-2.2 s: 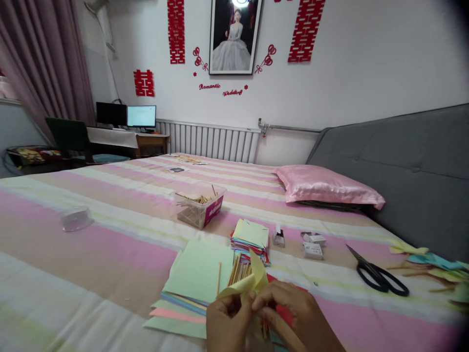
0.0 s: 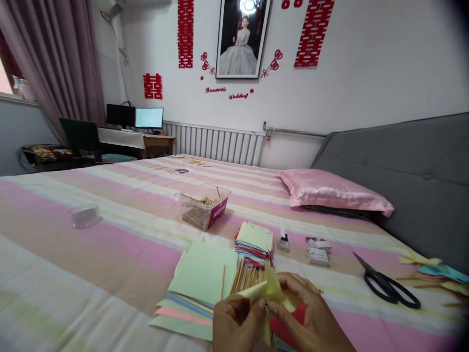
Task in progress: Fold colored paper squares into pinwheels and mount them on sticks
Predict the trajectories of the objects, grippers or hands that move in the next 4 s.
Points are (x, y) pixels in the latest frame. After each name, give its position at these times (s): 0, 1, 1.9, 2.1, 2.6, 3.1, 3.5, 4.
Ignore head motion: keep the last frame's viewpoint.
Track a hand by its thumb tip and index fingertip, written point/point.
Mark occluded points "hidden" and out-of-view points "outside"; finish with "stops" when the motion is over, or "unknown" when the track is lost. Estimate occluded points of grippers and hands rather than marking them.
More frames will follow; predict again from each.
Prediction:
yellow paper pinwheel: (268, 292) (269, 296) (271, 297) (271, 297) (273, 298) (276, 300) (278, 298) (283, 292)
left hand: (266, 300)/(265, 305) (267, 300)/(270, 313) (269, 303)/(272, 298) (269, 304)/(271, 296) (271, 303)/(269, 289) (276, 316)/(275, 310) (276, 319)/(274, 311) (274, 319)/(273, 304)
right hand: (269, 302)/(266, 289) (268, 302)/(260, 297) (270, 304)/(256, 294) stops

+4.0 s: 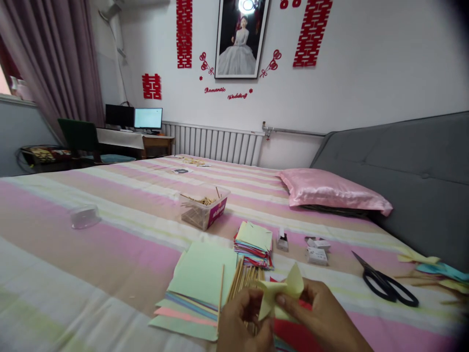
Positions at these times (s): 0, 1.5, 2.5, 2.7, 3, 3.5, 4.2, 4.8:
yellow paper pinwheel: (281, 291) (299, 279) (300, 288) (306, 292) (302, 299) (306, 302) (305, 301) (310, 303)
thin wooden stick: hidden hidden (256, 287) (264, 280) (270, 281) (272, 285) stops
left hand: (273, 318)/(272, 303) (240, 306)/(246, 315) (239, 299)/(247, 309) (247, 291)/(250, 299) (246, 288)/(250, 290) (245, 289)/(249, 296) stops
right hand: (275, 295)/(268, 289) (298, 276)/(291, 272) (295, 286)/(290, 290) (302, 291)/(303, 300) (308, 294)/(303, 293) (311, 299)/(306, 293) (312, 295)/(308, 293) (317, 294)/(312, 295)

